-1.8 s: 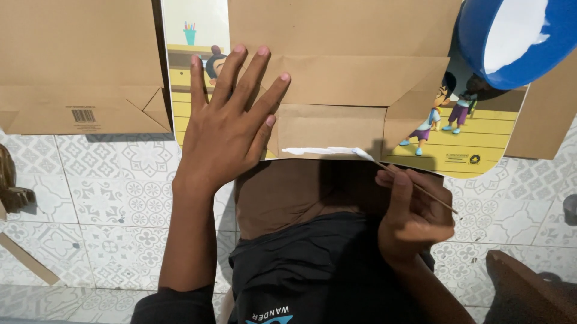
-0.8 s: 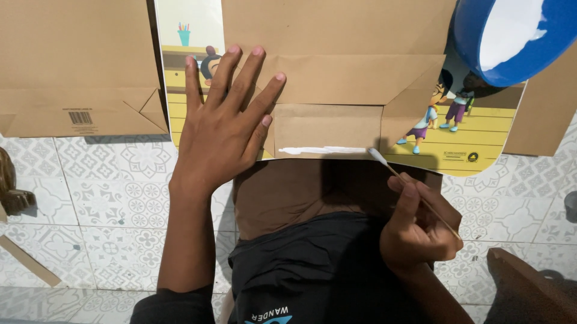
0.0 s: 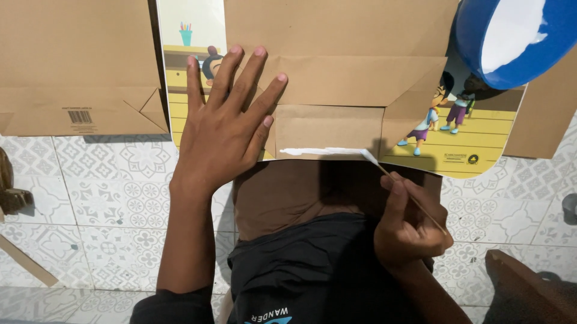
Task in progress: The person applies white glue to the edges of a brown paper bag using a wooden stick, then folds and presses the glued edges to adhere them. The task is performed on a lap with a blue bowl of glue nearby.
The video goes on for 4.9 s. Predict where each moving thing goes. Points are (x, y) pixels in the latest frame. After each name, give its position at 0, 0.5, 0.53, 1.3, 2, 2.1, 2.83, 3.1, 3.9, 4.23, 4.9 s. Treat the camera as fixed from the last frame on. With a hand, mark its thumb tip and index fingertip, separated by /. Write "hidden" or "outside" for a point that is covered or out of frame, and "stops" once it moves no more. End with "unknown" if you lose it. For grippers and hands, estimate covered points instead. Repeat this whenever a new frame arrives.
wooden glue stick with white tip: (406, 191) (406, 192) (407, 193) (342, 178) (348, 182) (341, 179) (358, 184) (355, 180) (408, 185) (393, 184) (404, 185)
right hand: (399, 184)/(409, 183) (400, 183)/(414, 184) (402, 184)/(415, 184) (335, 179)/(344, 169) (340, 184)/(351, 172) (333, 178)/(341, 170) (349, 182)/(361, 174) (344, 180)/(355, 170) (400, 178)/(414, 176) (387, 181)/(395, 176) (397, 179)/(409, 175)

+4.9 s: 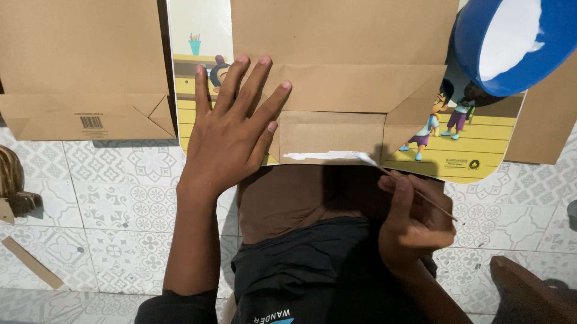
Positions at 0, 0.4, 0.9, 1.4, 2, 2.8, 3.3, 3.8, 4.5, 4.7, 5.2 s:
wooden glue stick with white tip: (408, 187) (483, 176) (568, 97) (548, 101) (540, 105) (530, 102) (538, 124) (441, 172) (429, 178) (426, 178) (424, 180)
left hand: (275, 119)/(288, 84) (272, 119)/(285, 78) (268, 120)/(282, 79) (264, 116)/(277, 72) (363, 156)/(375, 106) (364, 179)/(394, 106) (362, 178)/(392, 108) (363, 173)/(393, 106) stops
right hand: (401, 181)/(413, 178) (508, 203)/(505, 195) outside/(570, 104) (542, 92)/(559, 91) (543, 97)/(556, 97) (545, 106)/(548, 99) (564, 133)/(554, 122) (431, 169)/(441, 168) (415, 172)/(423, 170) (410, 172)/(421, 170) (408, 172)/(420, 171)

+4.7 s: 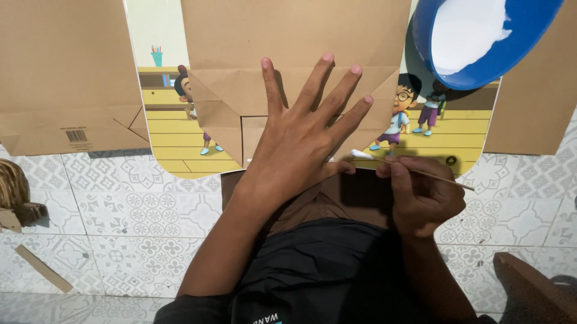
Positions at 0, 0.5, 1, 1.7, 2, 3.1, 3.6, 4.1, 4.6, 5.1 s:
right hand: (397, 164)/(407, 162) (395, 164)/(406, 162) (391, 164)/(401, 163) (399, 157)/(410, 157) (396, 159)/(406, 160) (410, 159)/(421, 159) (407, 161)/(419, 162) (405, 165)/(418, 165) (401, 158)/(413, 159) (397, 160)/(408, 160)

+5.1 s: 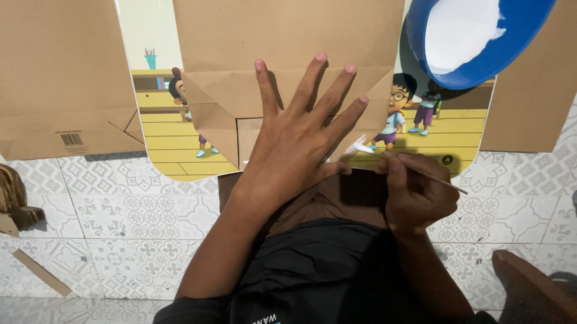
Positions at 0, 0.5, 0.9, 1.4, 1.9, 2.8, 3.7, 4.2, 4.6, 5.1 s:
wooden glue stick with white tip: (410, 169) (414, 167) (485, 159) (511, 92) (512, 89) (421, 168) (417, 169) (422, 166) (422, 163) (536, 85)
right hand: (395, 158)/(407, 157) (399, 156)/(410, 155) (522, 159)/(480, 162) (487, 76)/(498, 74) (501, 77)/(509, 74) (402, 159)/(414, 158) (396, 158)/(406, 154) (406, 153)/(416, 153) (407, 153)/(417, 151) (538, 79)/(543, 81)

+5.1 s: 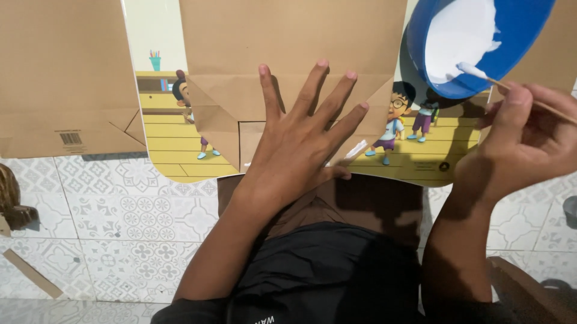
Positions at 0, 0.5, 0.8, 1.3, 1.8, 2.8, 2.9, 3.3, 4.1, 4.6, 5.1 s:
wooden glue stick with white tip: (519, 93) (513, 96) (519, 88) (530, 75) (316, 153) (248, 158) (248, 158) (244, 163) (242, 167) (247, 171) (253, 174)
left hand: (345, 172)/(364, 102) (347, 173)/(364, 104) (353, 180)/(365, 105) (240, 142)/(221, 103) (216, 150)/(197, 117) (204, 143)/(194, 127) stops
right hand: (521, 87)/(526, 89) (505, 83)/(512, 82) (534, 83)/(542, 83) (560, 110)/(551, 92) (322, 152)/(328, 147) (237, 157)/(245, 154) (237, 157)/(244, 153) (233, 161)/(240, 156) (231, 165)/(236, 158) (237, 173)/(242, 165) (242, 172)/(246, 166)

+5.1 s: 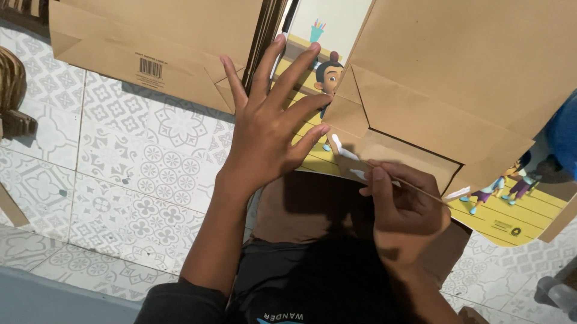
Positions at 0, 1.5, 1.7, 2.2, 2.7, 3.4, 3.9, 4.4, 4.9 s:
wooden glue stick with white tip: (395, 177) (395, 187) (398, 187) (396, 183) (388, 176) (397, 188) (396, 190) (445, 196) outside
left hand: (331, 124)/(328, 105) (329, 124)/(329, 108) (329, 124)/(329, 107) (328, 124)/(328, 108) (329, 124)/(329, 108) (328, 124)/(328, 108) (328, 125)/(327, 108) (327, 121)/(335, 79) (320, 119)/(339, 86)
right hand: (380, 171)/(387, 167) (376, 180)/(388, 174) (381, 179)/(393, 173) (377, 175)/(388, 170) (370, 169)/(380, 162) (376, 181)/(388, 174) (375, 184)/(388, 176) (452, 203)/(447, 194) outside

